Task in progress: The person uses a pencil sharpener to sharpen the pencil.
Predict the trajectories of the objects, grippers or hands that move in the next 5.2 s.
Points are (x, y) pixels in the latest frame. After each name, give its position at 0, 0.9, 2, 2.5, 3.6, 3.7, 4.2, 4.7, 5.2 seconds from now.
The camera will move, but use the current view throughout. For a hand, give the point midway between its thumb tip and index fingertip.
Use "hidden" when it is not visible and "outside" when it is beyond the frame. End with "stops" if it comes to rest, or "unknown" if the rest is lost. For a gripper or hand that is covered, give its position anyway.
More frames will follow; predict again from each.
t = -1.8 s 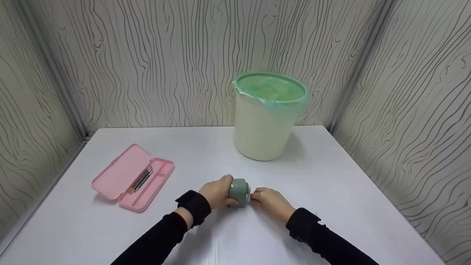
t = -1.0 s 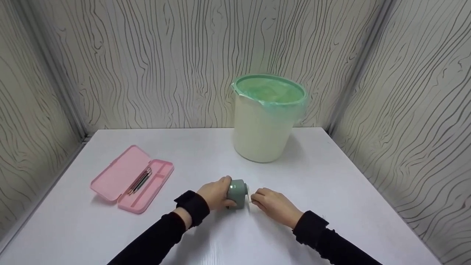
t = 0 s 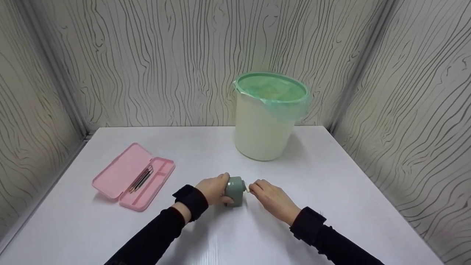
right hand: (257, 198) (254, 183) (254, 183) (253, 185) (254, 204) (255, 205) (256, 207) (257, 205) (257, 201)

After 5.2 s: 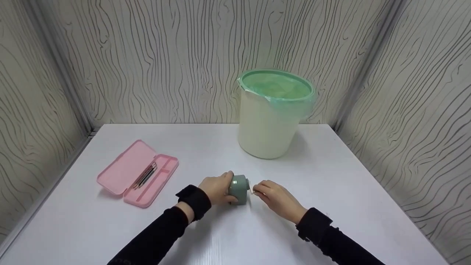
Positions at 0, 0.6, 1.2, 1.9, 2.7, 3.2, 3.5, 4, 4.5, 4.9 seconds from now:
right hand: (260, 200) (260, 200) (261, 203) (261, 205) (262, 200) (262, 189) (260, 182) (259, 182) (259, 183) (259, 195)

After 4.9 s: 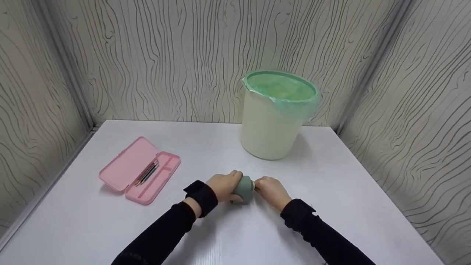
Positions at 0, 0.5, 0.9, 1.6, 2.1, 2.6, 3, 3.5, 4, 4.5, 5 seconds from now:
right hand: (261, 196) (260, 202) (262, 205) (263, 202) (263, 189) (262, 184) (261, 184) (261, 195) (261, 204) (264, 205) (264, 191)

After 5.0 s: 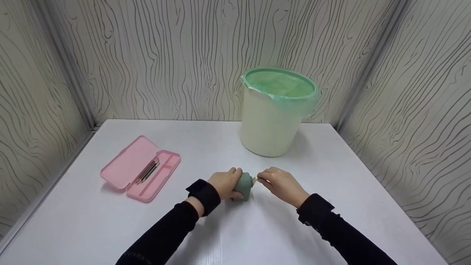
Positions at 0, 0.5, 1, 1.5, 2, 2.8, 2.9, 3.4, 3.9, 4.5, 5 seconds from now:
right hand: (264, 187) (260, 179) (260, 189) (260, 199) (263, 202) (264, 185) (263, 182) (259, 183) (261, 197) (263, 203) (264, 199)

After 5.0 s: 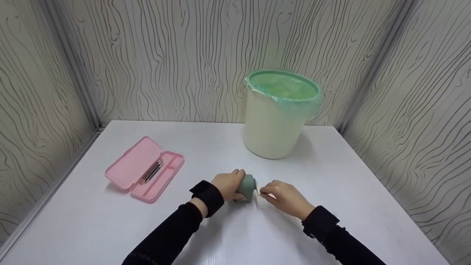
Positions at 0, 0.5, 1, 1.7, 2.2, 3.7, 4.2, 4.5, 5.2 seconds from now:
right hand: (267, 201) (266, 185) (262, 183) (263, 199) (264, 203) (266, 182) (263, 186) (265, 194) (266, 204)

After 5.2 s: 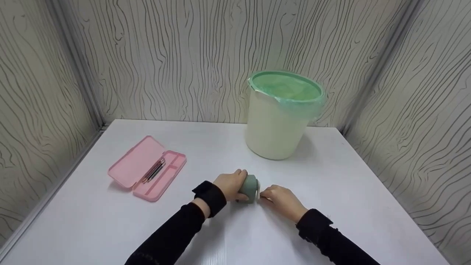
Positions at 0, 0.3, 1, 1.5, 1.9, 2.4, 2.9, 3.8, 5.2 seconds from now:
right hand: (268, 205) (269, 205) (270, 191) (266, 181) (264, 184) (267, 196) (268, 205) (270, 196) (264, 186)

